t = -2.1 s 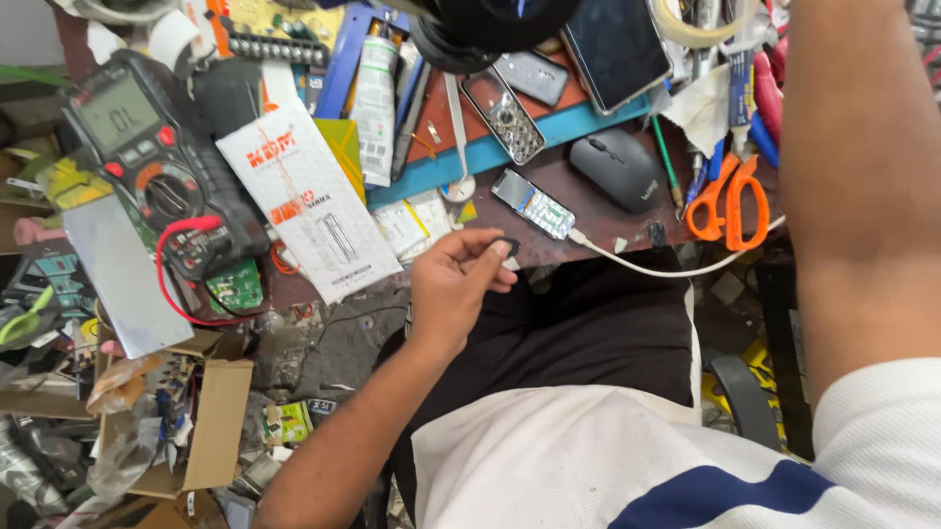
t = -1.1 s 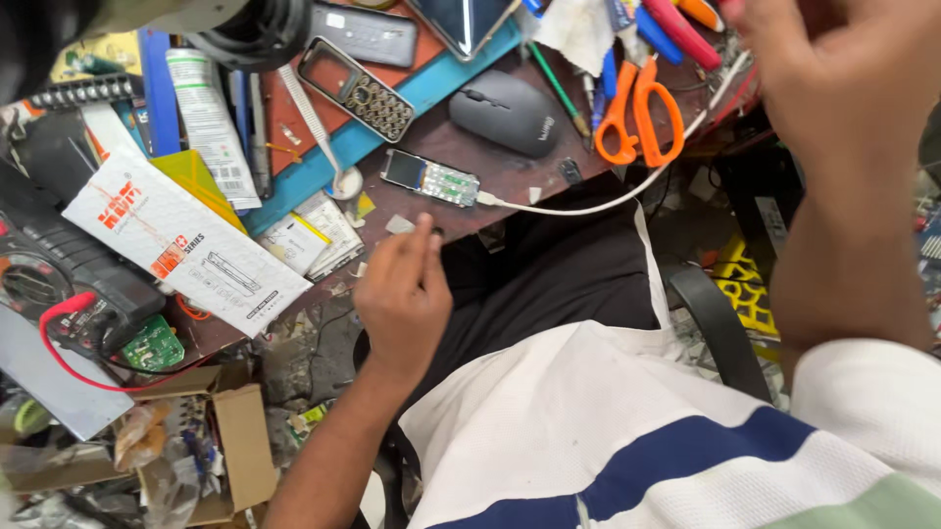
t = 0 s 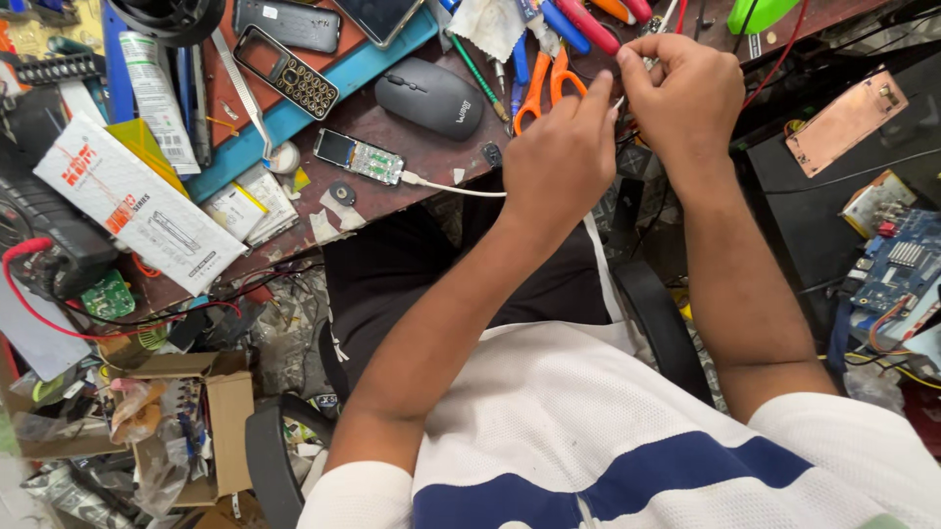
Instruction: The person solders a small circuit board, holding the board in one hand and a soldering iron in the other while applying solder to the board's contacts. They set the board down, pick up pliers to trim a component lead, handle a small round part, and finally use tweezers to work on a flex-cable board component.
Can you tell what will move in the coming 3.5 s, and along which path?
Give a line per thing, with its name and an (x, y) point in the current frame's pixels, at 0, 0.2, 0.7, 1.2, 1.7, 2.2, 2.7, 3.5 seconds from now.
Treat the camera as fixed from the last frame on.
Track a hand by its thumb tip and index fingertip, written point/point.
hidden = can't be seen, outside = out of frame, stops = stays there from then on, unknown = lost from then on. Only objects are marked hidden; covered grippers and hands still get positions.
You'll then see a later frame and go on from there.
small black circuit board: hidden (641, 56) (635, 61) (633, 65) (596, 118) (463, 196) (440, 200) (281, 218)
left hand: (611, 112)/(608, 73) (607, 104)/(608, 76) (607, 118)/(597, 116) (599, 106)/(577, 91) (554, 136)/(574, 159) (444, 232)/(462, 205) (396, 278)/(395, 250) (290, 254)/(281, 249)
right hand: (623, 45)/(629, 39) (617, 48)/(613, 55) (632, 65)/(626, 74) (642, 64)/(640, 73) (568, 177)/(578, 171) (469, 206)/(478, 178) (439, 192)/(444, 181) (325, 191)/(309, 144)

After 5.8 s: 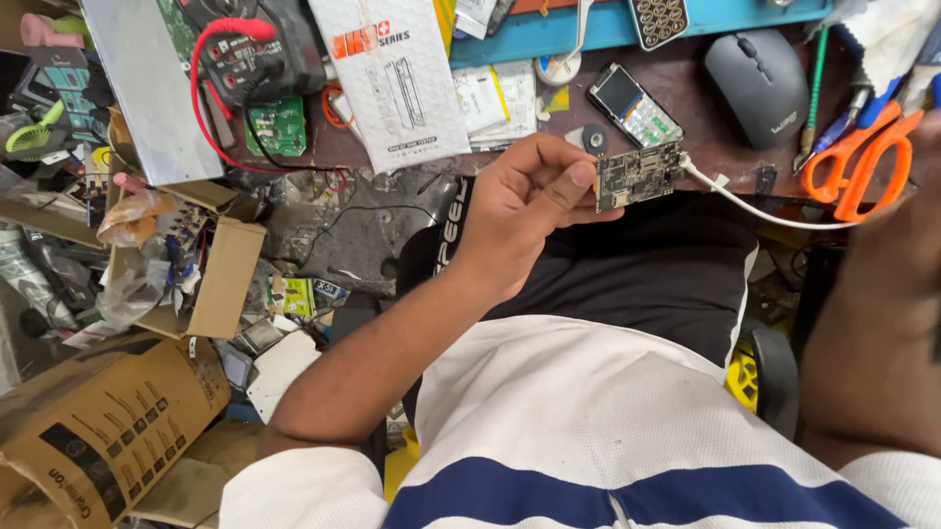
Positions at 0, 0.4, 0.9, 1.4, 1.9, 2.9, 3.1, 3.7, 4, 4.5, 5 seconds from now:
small black circuit board: (638, 175) (651, 183) (638, 157) (608, 185) (621, 230) (616, 230) (616, 231) (608, 225) (609, 220) (609, 218) (612, 209)
soldering iron with dark handle: hidden (748, 278) (823, 180) (784, 236) (769, 291) (756, 278) (756, 276) (752, 275) (752, 271) (751, 269) (752, 258)
left hand: (579, 171)/(589, 169) (592, 188)/(601, 185) (579, 177)/(597, 169) (612, 244)/(607, 238) (625, 299)/(628, 269) (625, 295)/(634, 266) (626, 295)/(635, 262) (623, 289)/(628, 260) (626, 285)/(629, 254) (626, 280)/(631, 249) (627, 269)/(620, 247)
right hand: (904, 137)/(905, 121) (807, 303)/(780, 226) (817, 196)/(847, 154) (781, 250)/(780, 215) (803, 302)/(811, 264) (795, 276)/(777, 247) (795, 273)/(776, 247) (794, 264)/(775, 239) (788, 265)/(769, 240) (787, 262)/(764, 235) (776, 246)/(762, 228)

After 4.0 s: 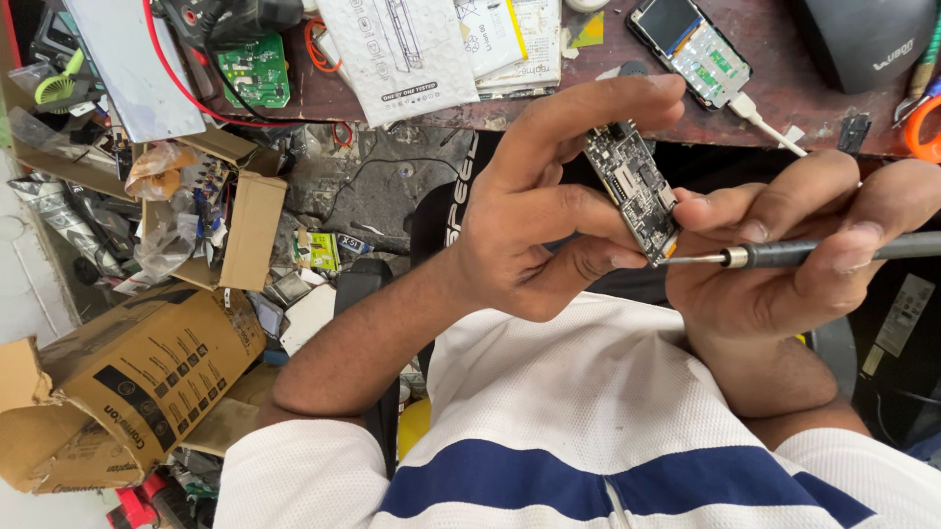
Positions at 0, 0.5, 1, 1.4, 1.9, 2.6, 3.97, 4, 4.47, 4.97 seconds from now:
soldering iron with dark handle: (810, 253) (809, 250) (812, 236) (819, 226) (819, 226) outside (849, 183) (849, 183) (841, 182) (837, 153)
left hand: (646, 269)/(652, 232) (646, 264)/(656, 226) (650, 249)/(643, 222) (650, 250)/(645, 224) (631, 240)/(630, 221) outside (654, 214)/(686, 195) (652, 215)/(686, 195) (678, 196)/(687, 178) (677, 202)/(671, 185)
right hand: (860, 248)/(837, 214) (858, 244)/(832, 208) (847, 223)/(830, 199) (856, 211)/(821, 207) (852, 201)/(815, 207) outside/(935, 127) (698, 207)/(831, 174) (698, 207)/(833, 177) (695, 186)/(817, 184) (709, 186)/(831, 138)

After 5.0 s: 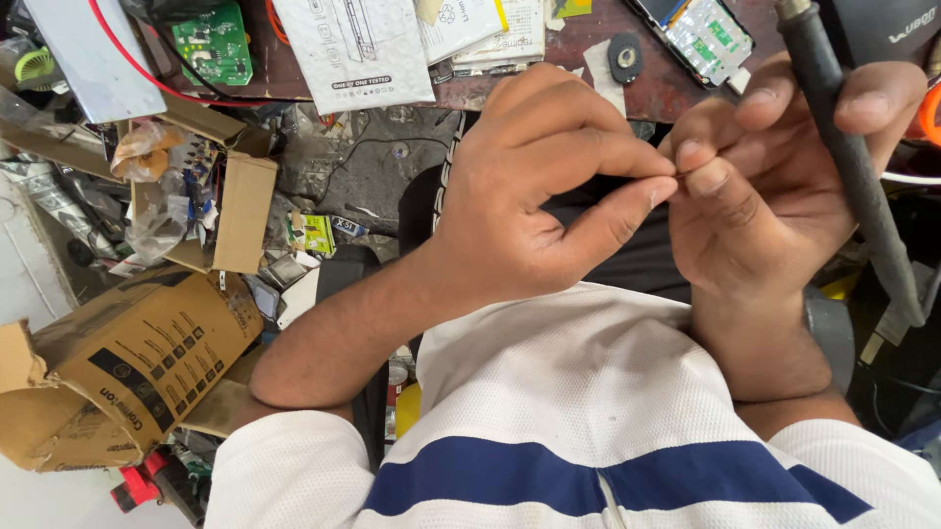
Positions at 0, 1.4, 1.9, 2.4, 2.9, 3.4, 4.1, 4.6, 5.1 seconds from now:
soldering iron with dark handle: (842, 132) hidden hidden hidden (815, 166) (795, 161) (786, 168) (744, 173) (744, 174)
tiny thin wire: (678, 175) (670, 198) (669, 189) (668, 178) (667, 168) (673, 174) (639, 86) (635, 71) (636, 68)
left hand: (660, 191)/(652, 173) (647, 207)/(631, 206) (643, 196)/(631, 200) (629, 152)/(621, 155) (648, 186)/(643, 180) (654, 184)/(648, 182) (633, 94)/(622, 100) (633, 82)/(621, 96) (635, 79)/(619, 96)

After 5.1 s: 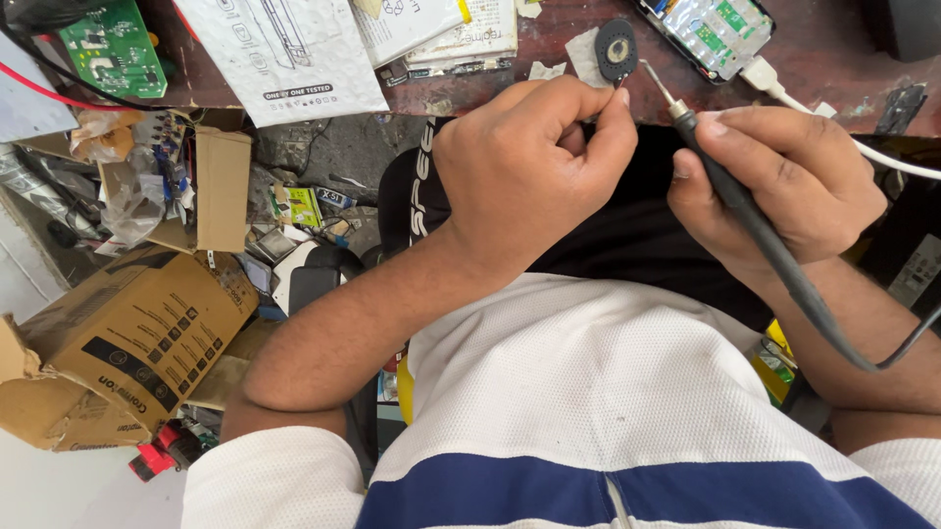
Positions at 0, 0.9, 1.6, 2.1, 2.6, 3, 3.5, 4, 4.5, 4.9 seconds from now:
small black oval speaker: (616, 50) (616, 50) (616, 50) (616, 50) (611, 76) (604, 70) stops
soldering iron with dark handle: (743, 206) (755, 213) (722, 213) (746, 213) (763, 214) (738, 196) (683, 172) (681, 166) stops
tiny thin wire: (620, 82) (621, 83) (619, 84) (617, 84) (607, 113) (582, 106) stops
left hand: (620, 95)/(601, 114) (626, 97)/(602, 125) (622, 96)/(598, 124) (623, 95)/(597, 122) (600, 123)/(585, 128) (579, 121)/(564, 121) (584, 124)/(571, 121) (573, 117)/(560, 114) (562, 122)/(559, 109) (580, 111)/(561, 120)
right hand: (673, 149)/(703, 126) (675, 151)/(711, 146) (659, 149)/(692, 149) (673, 151)/(713, 151) (698, 160)/(737, 159) (682, 145)/(704, 139) (630, 104)/(639, 118) (648, 100)/(640, 113) (644, 103)/(636, 113) (641, 98)/(631, 112)

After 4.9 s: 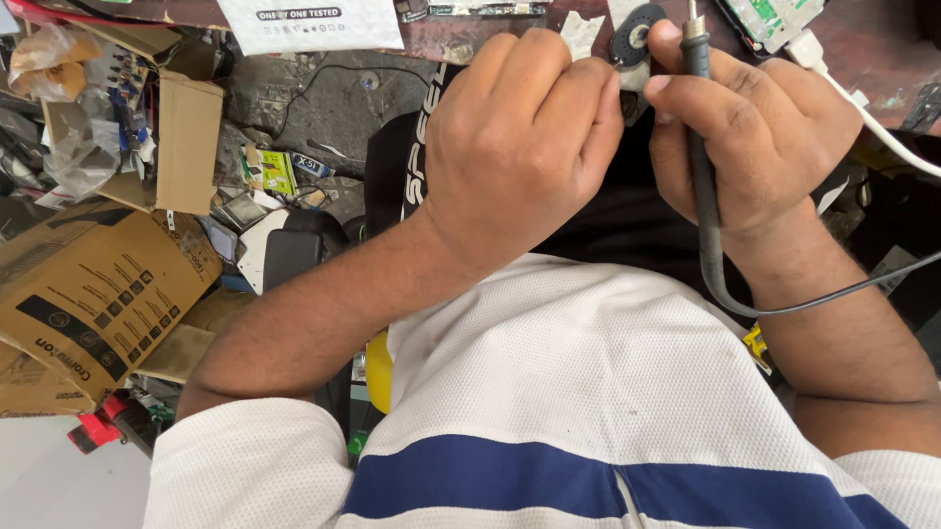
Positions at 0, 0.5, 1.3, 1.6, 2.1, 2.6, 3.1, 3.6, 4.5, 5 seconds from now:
soldering iron with dark handle: (701, 147) (700, 149) (703, 147) (702, 147) (702, 148) (703, 149) (702, 153) (754, 157) (755, 206) (776, 193)
left hand: (614, 72)/(594, 79) (619, 73)/(605, 57) (614, 78)/(600, 71) (613, 76)/(597, 69) (607, 70)/(596, 65) (604, 76)/(594, 63) (603, 68)/(598, 55) (610, 63)/(593, 69) (607, 74)/(591, 76) (603, 72)/(590, 76)
right hand: (673, 68)/(665, 80) (672, 64)/(662, 75) (670, 73)/(668, 76) (681, 72)/(668, 73) (679, 68)/(667, 70) (679, 75)/(667, 72) (679, 69)/(666, 71) (699, 86)/(714, 80) (676, 138)/(692, 120) (699, 131)/(719, 112)

